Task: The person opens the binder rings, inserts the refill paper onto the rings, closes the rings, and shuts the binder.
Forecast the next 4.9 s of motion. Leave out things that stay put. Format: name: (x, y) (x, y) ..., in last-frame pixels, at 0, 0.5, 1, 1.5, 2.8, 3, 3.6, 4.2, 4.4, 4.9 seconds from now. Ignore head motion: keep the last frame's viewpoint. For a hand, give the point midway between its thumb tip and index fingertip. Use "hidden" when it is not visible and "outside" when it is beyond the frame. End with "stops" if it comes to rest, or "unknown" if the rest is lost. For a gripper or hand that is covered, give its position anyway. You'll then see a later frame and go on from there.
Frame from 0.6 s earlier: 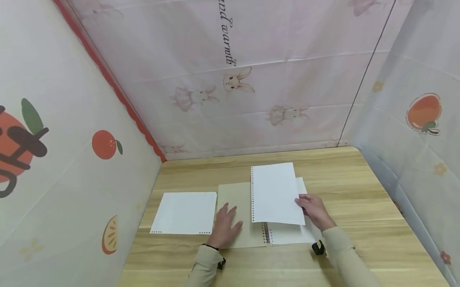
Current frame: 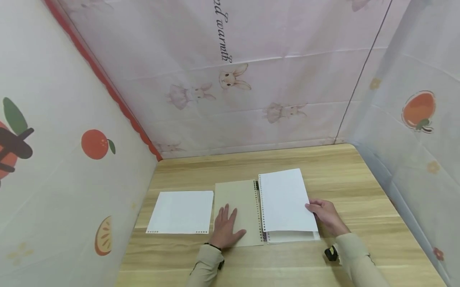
right hand: (302, 204) (303, 206) (303, 207) (303, 206) (306, 209) (306, 210) (307, 209) (281, 214) unknown

